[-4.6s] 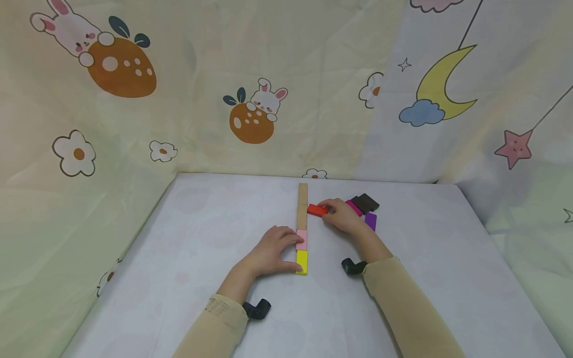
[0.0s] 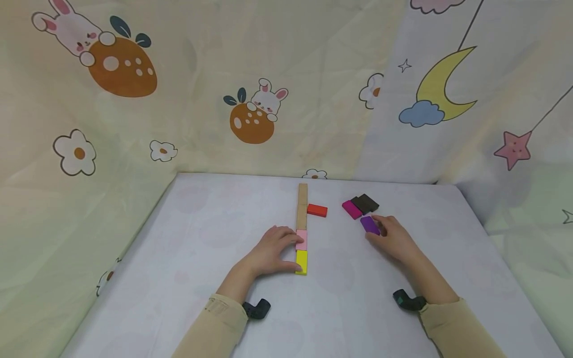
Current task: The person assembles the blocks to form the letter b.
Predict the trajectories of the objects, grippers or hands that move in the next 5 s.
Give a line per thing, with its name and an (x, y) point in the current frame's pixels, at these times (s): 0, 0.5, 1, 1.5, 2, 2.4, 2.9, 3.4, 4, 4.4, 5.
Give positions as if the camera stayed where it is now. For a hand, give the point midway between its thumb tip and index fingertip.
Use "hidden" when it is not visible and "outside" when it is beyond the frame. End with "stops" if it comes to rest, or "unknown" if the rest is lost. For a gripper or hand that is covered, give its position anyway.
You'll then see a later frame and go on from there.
purple block: (371, 226) (370, 226) (369, 225) (358, 225) (344, 221) (340, 218) stops
right hand: (373, 226) (374, 228) (373, 227) (363, 227) (348, 222) (345, 219) stops

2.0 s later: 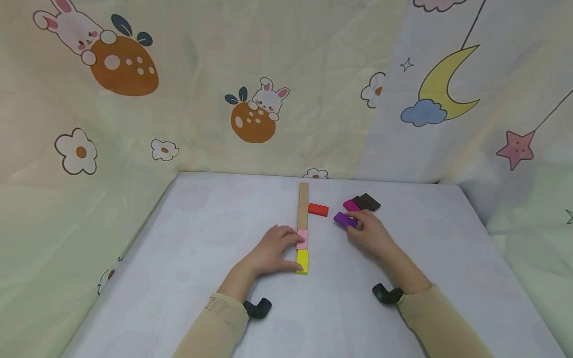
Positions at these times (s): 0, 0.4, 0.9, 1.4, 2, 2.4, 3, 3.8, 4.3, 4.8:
magenta block: (352, 206) (352, 206) (352, 206) (352, 206) (352, 206) (352, 206) (352, 206) (354, 205) (363, 214) (363, 214)
right hand: (350, 222) (346, 218) (347, 217) (346, 216) (344, 216) (344, 216) (344, 216) (359, 215) (367, 218) (368, 217)

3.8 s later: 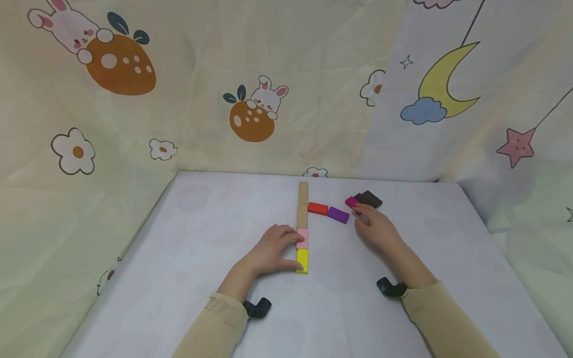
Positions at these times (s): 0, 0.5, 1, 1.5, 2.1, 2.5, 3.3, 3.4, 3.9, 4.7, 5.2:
magenta block: (354, 204) (362, 213) (362, 213) (361, 217) (361, 223) (361, 225) (360, 225) (361, 225) (359, 229) (354, 232) (353, 232)
right hand: (358, 214) (367, 217) (368, 216) (367, 219) (363, 224) (364, 223) (364, 224) (364, 224) (359, 229) (354, 234) (354, 232)

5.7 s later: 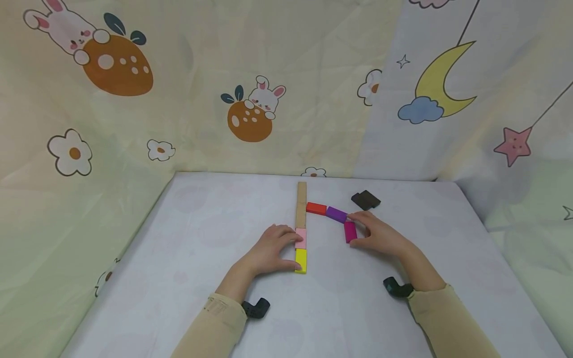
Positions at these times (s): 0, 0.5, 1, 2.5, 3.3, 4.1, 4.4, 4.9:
dark brown block: (360, 201) (360, 201) (360, 201) (360, 201) (363, 210) (365, 213) (363, 216) (362, 218)
right hand: (351, 231) (348, 229) (351, 229) (361, 220) (371, 214) (374, 216) (368, 217) (367, 217)

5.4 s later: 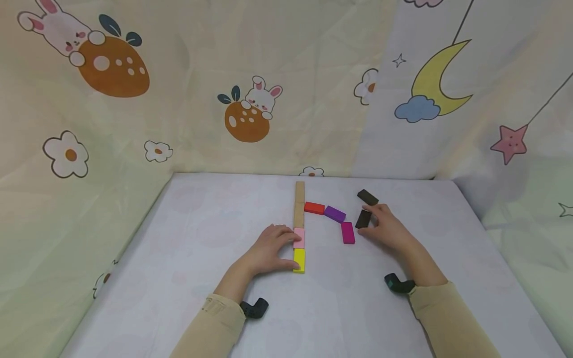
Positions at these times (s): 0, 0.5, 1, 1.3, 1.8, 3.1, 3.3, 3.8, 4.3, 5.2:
dark brown block: (364, 219) (364, 220) (363, 218) (358, 222) (352, 255) (343, 258) stops
right hand: (364, 219) (365, 221) (365, 219) (359, 224) (352, 257) stops

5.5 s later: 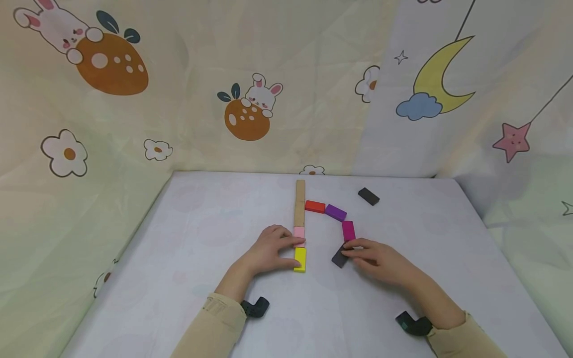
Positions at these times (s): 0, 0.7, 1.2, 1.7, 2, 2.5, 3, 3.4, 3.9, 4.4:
right hand: (351, 260) (353, 258) (353, 259) (355, 255) (373, 234) (383, 206) (374, 198) stops

